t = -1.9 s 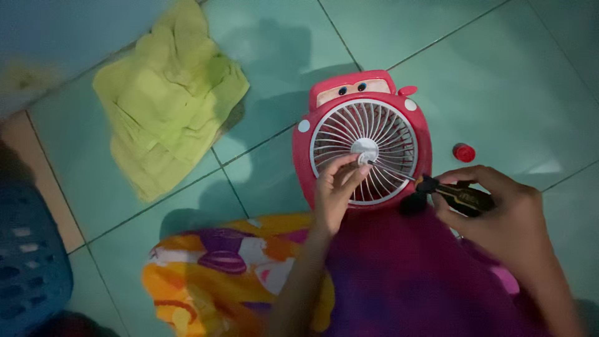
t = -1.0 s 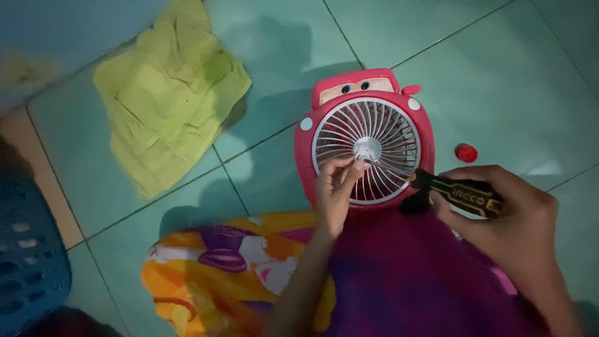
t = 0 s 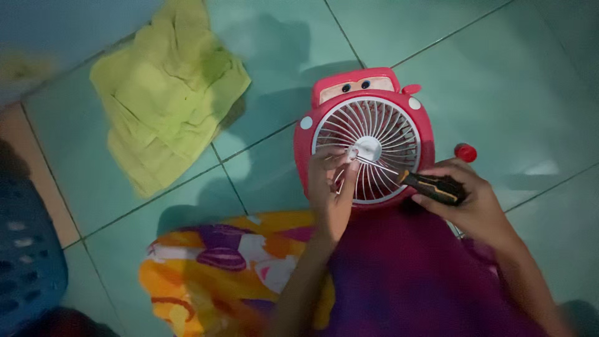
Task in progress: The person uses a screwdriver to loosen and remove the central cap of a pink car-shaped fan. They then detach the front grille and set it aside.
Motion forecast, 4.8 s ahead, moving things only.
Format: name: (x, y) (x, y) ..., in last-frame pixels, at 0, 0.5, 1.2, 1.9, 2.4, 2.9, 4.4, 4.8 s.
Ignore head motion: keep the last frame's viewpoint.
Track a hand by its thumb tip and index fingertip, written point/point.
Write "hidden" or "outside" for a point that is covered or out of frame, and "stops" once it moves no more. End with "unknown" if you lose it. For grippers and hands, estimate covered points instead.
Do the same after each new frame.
black and yellow screwdriver: (417, 183) (417, 182) (416, 182) (417, 184) (416, 184) (421, 187) (410, 185) (406, 187)
small white plastic cap: (353, 154) (363, 160) (357, 157) (353, 160) (352, 161) (352, 162) (336, 157) (333, 159)
left hand: (354, 165)/(341, 152) (371, 173)/(355, 156) (360, 171)/(343, 155) (357, 172)/(342, 157) (356, 172)/(341, 159) (356, 174)/(341, 164) (333, 167)/(324, 157) (334, 168)/(320, 158)
right hand: (415, 201)/(419, 175) (414, 202)/(416, 175) (417, 190)/(411, 181) (414, 201)/(417, 181) (412, 200)/(415, 178) (422, 201)/(419, 181) (419, 203)/(421, 172) (410, 206)/(407, 188)

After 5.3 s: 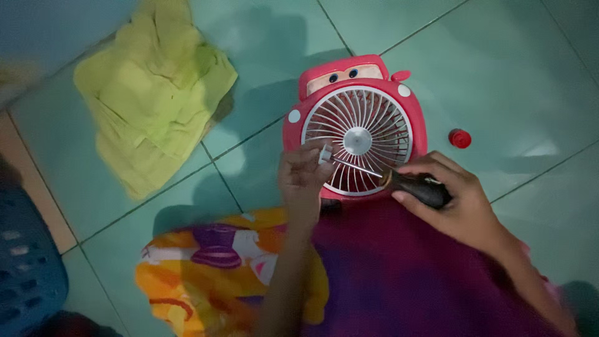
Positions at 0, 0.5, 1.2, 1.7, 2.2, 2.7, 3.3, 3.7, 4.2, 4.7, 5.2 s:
right hand: (400, 199)/(400, 172) (396, 197)/(400, 174) (401, 190)/(393, 179) (390, 196)/(397, 170) (393, 196)/(398, 170) (393, 195)/(398, 172) (392, 193)/(396, 165) (398, 183)/(391, 173) (389, 201)/(397, 179) (394, 196)/(400, 173) (397, 190)/(395, 174)

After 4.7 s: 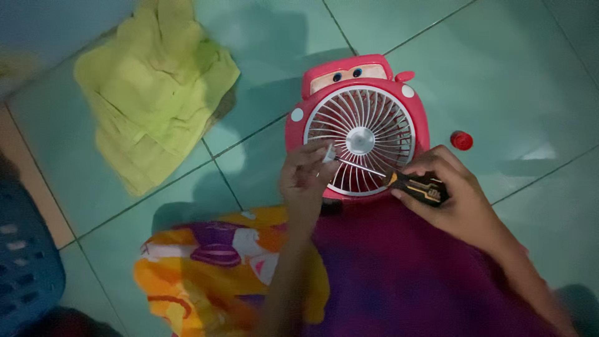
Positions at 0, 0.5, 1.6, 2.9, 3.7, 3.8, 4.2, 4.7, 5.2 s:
black and yellow screwdriver: (397, 181) (395, 179) (401, 182) (405, 186) (472, 172) (485, 169) (534, 163) (542, 167) (528, 167)
small white plastic cap: (329, 154) (329, 153) (336, 155) (335, 154) (361, 142) (371, 139) (435, 131) (445, 132) hidden
left hand: (334, 165)/(320, 154) (334, 166)/(319, 153) (338, 166)/(323, 163) (334, 160)/(325, 154) (349, 146)/(357, 138) (362, 140)/(365, 134) (423, 137)/(423, 120) (444, 131)/(453, 122) (434, 116)/(442, 113)
right hand: (397, 198)/(404, 174) (400, 192)/(398, 175) (399, 196)/(404, 171) (401, 200)/(405, 174) (463, 183)/(480, 159) (478, 179)/(497, 158) (521, 172)/(545, 164) (528, 177)/(551, 168) (518, 174)/(538, 165)

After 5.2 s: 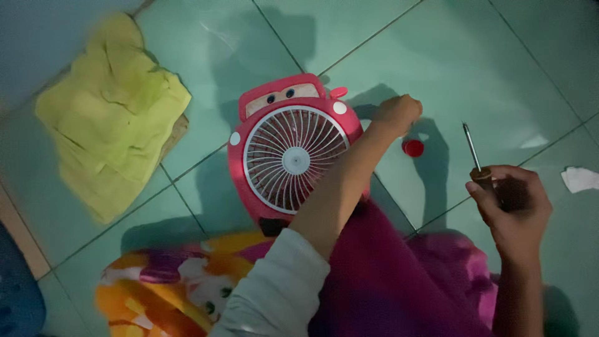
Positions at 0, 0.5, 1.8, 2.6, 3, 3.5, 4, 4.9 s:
black and yellow screwdriver: (481, 176) (487, 192) (368, 236) (360, 248) (365, 252) (370, 242) (370, 255) (344, 263)
left hand: (403, 120)/(410, 116) (408, 136)/(412, 133) (343, 165)/(350, 155) (338, 195)/(337, 191) (337, 206)/(337, 199) (340, 196)/(339, 186) (350, 206)/(335, 202) (321, 195)/(310, 188)
right hand: (473, 184)/(491, 173) (473, 190)/(491, 176) (394, 211)/(400, 185) (373, 220)/(388, 217) (378, 224)/(395, 219) (375, 225)/(395, 226) (371, 229)/(388, 221) (359, 219)/(381, 217)

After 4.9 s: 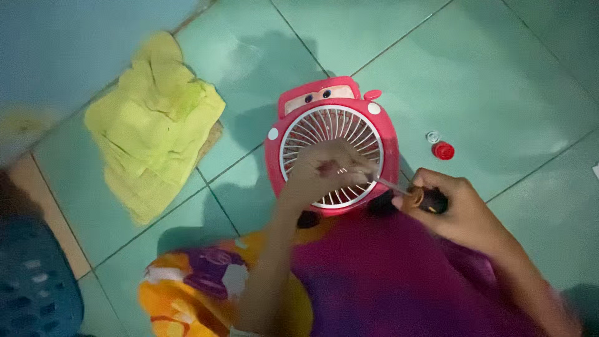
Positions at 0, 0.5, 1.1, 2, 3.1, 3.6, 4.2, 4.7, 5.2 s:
black and yellow screwdriver: (416, 197) (381, 182) (401, 202) (460, 192) (455, 183) stops
left hand: (360, 182)/(350, 175) (307, 173)/(300, 168) (349, 180)/(346, 170) (374, 183)/(371, 177) (400, 187)/(406, 165) (413, 198)/(420, 186) (402, 210)/(395, 197) (382, 220)/(378, 196) (384, 225)/(383, 193)
right hand: (395, 207)/(417, 205) (363, 202)/(376, 197) (383, 214)/(392, 203) (457, 192)/(488, 169) (415, 173)/(410, 169) (480, 162)/(475, 161) (414, 198)/(407, 196) (396, 203)/(393, 208) (397, 207)/(392, 212)

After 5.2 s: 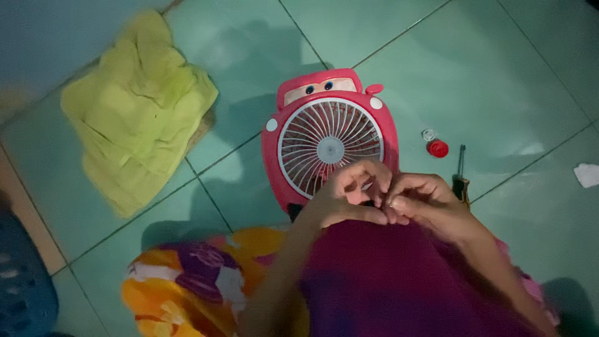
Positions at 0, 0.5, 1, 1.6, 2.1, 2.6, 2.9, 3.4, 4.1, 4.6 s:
small white plastic cap: (429, 135) (429, 135) (429, 135) (429, 135) hidden hidden hidden hidden (324, 156) (325, 157)
left hand: (383, 220)/(382, 188) (379, 192)/(374, 189) (352, 146)/(359, 156) (304, 139)/(302, 143) (303, 145)/(300, 148) (340, 174)/(307, 139) (343, 174)/(311, 137) (343, 174)/(313, 138) (341, 179)/(313, 139) (340, 177)/(320, 142)
right hand: (394, 202)/(389, 207) (456, 179)/(459, 195) (448, 147)/(450, 147) (442, 152)/(446, 147) (429, 150)/(427, 137) (332, 163)/(324, 146) (335, 161)/(320, 139) (332, 161)/(323, 147) (335, 165)/(325, 136) (356, 144)/(360, 137)

